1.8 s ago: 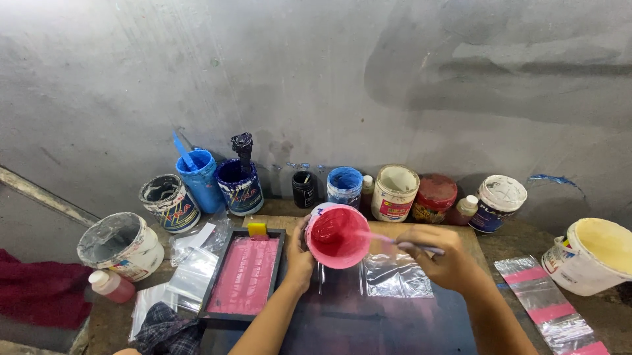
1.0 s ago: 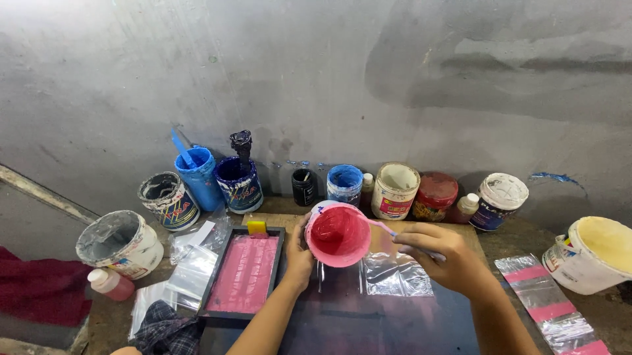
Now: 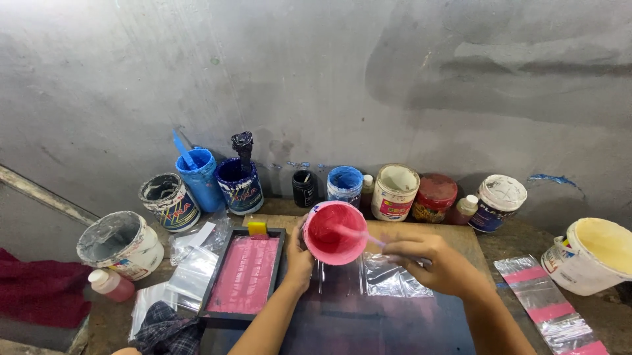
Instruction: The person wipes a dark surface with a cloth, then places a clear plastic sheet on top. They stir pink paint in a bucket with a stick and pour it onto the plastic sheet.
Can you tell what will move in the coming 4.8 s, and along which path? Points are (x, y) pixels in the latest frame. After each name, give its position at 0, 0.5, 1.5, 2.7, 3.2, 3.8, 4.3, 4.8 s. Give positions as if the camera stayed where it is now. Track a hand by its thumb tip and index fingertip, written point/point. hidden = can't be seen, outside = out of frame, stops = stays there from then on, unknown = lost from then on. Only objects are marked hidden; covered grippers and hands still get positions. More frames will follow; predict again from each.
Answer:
paint-coated stirring stick: (380, 244) (385, 253) (398, 235) (380, 257) (381, 240) (381, 253) (364, 251) (374, 254)
right hand: (389, 262)/(380, 257) (396, 265)/(389, 264) (405, 247)/(397, 238) (386, 264)/(397, 273) (385, 249)/(378, 241) (380, 270)/(391, 272) (371, 280)/(367, 262) (369, 269)/(372, 259)

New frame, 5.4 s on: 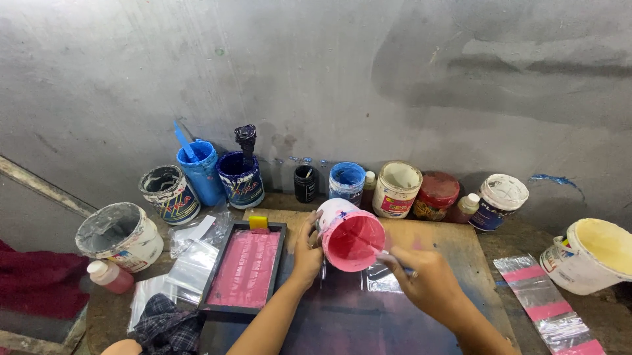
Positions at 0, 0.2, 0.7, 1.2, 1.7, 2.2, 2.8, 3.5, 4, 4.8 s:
small bucket of pink paint: (351, 236) (347, 234) (340, 230) stops
paint-coated stirring stick: (382, 255) (388, 253) (372, 255) (375, 238) (377, 235) (366, 250) (362, 256) (377, 245) (377, 239) (383, 240)
right hand: (383, 262)/(390, 268) (390, 247)/(393, 268) (379, 248)/(367, 268) (395, 235)/(379, 257) (380, 245)/(368, 244) (371, 266)/(364, 256) (370, 267)/(368, 268) (384, 256)/(378, 250) (387, 255)/(380, 249) (390, 252)/(384, 245)

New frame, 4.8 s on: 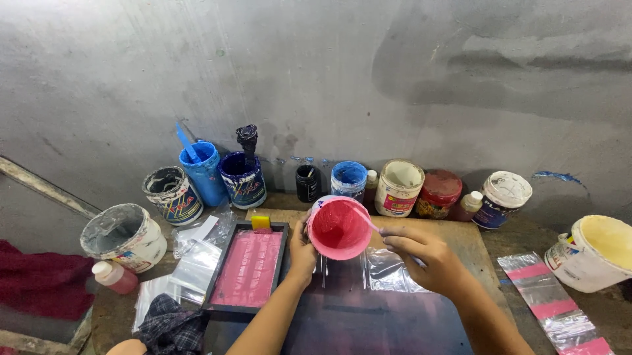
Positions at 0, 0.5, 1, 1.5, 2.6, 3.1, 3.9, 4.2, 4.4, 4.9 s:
paint-coated stirring stick: (385, 237) (387, 245) (381, 250) (347, 265) (356, 271) (362, 266) (373, 262) (367, 267) (379, 254) (359, 258)
right hand: (392, 249)/(386, 242) (391, 257)/(386, 252) (393, 266)/(386, 267) (367, 285)/(354, 282) (366, 288)/(361, 285) (376, 281)/(366, 281) (385, 271)/(378, 276) (377, 276)/(372, 281) (387, 269)/(378, 265) (367, 274)/(361, 267)

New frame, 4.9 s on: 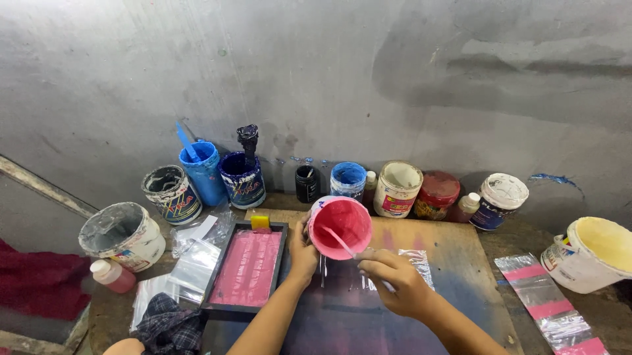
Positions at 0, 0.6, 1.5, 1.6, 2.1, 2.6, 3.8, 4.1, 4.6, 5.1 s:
paint-coated stirring stick: (357, 257) (365, 260) (358, 255) (364, 249) (372, 253) (366, 265) (374, 248) (373, 251) (369, 254) (364, 258)
right hand: (365, 273)/(360, 266) (367, 274)/(365, 273) (365, 268)/(360, 263) (371, 266)/(364, 258) (378, 271)/(371, 263) (366, 281)/(363, 277) (381, 252)/(380, 258) (378, 249)/(378, 260) (372, 252)/(367, 263) (376, 259)/(369, 268)

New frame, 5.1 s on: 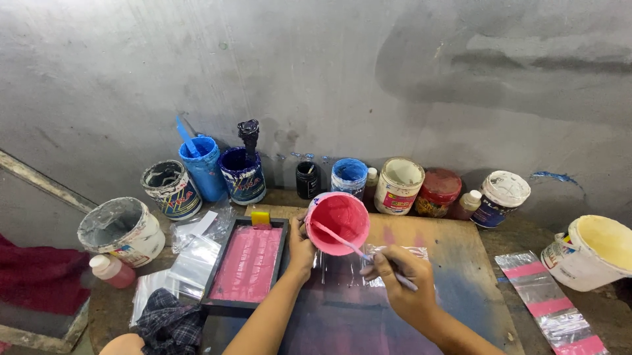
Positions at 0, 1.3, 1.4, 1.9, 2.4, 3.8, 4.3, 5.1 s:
paint-coated stirring stick: (364, 255) (373, 247) (373, 247) (369, 262) (365, 268) (375, 261) (379, 250) (384, 249)
right hand: (377, 256)/(370, 265) (372, 257)/(370, 246) (373, 256)/(369, 250) (376, 276)/(374, 277) (375, 281)/(384, 287) (386, 275)/(392, 280) (383, 265)/(379, 261) (385, 262)/(387, 263)

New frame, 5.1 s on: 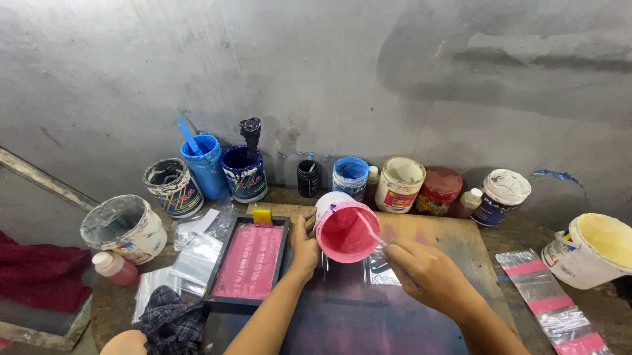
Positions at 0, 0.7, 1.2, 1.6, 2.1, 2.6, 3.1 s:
small bucket of pink paint: (347, 228) (346, 227) (346, 227) (349, 228) (346, 224) (326, 202) (313, 196)
paint-coated stirring stick: (386, 247) (386, 253) (389, 246) (386, 247) (380, 237) (374, 186) (345, 162)
left hand: (335, 230)/(318, 209) (334, 230)/(317, 208) (334, 230)/(317, 208) (335, 232)/(318, 208) (328, 229)/(315, 206) (327, 228)/(300, 212) (315, 220)/(291, 210)
right hand: (387, 260)/(389, 261) (392, 266)/(398, 269) (391, 260)/(389, 256) (388, 259)/(392, 263) (386, 240)/(379, 241) (387, 220)/(387, 200) (370, 239)/(364, 226)

